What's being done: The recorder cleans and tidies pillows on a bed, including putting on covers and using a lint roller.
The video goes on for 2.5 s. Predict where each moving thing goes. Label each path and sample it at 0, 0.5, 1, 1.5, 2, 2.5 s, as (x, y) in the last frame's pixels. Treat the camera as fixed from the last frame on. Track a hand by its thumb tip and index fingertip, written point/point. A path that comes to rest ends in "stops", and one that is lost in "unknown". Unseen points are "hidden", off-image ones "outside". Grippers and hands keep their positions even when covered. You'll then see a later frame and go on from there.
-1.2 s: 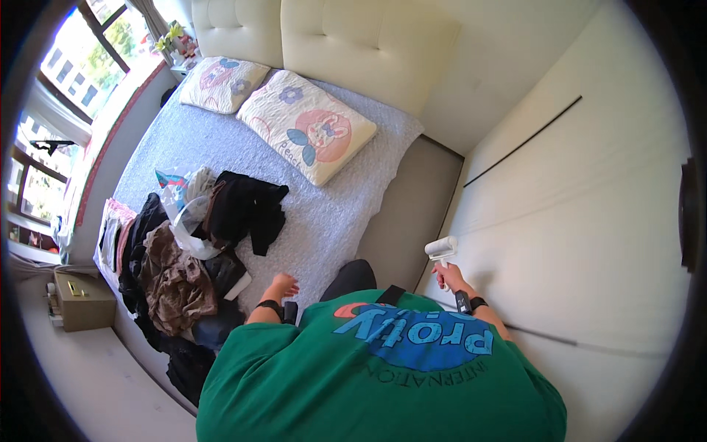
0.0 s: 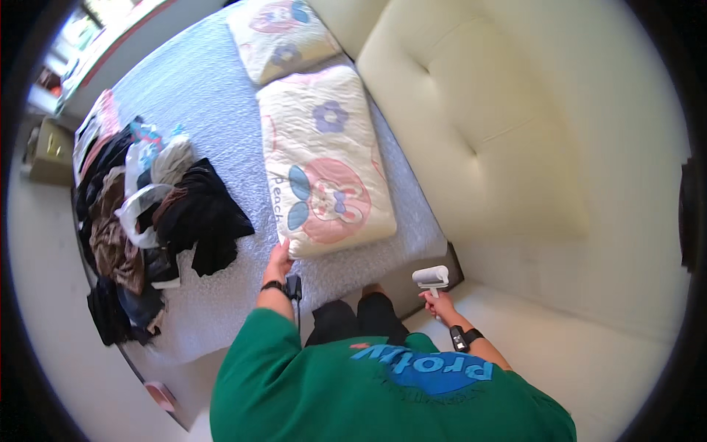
large quilted pillow with peach rabbit print: (325, 160) (330, 175) (338, 183) (307, 131) (332, 160) (332, 160)
white lint roller: (432, 283) (413, 214) (508, 132) (501, 9) (459, 196) (400, 232)
left hand: (285, 239)/(291, 239) (304, 255)/(316, 248) (188, 243)/(213, 218) (106, 163)/(125, 159) (305, 315)/(303, 312) (309, 263)/(310, 246)
right hand: (426, 298)/(421, 301) (403, 223)/(401, 236) (491, 156)/(476, 145) (470, 27)/(471, 33) (459, 210)/(465, 217) (410, 243)/(416, 243)

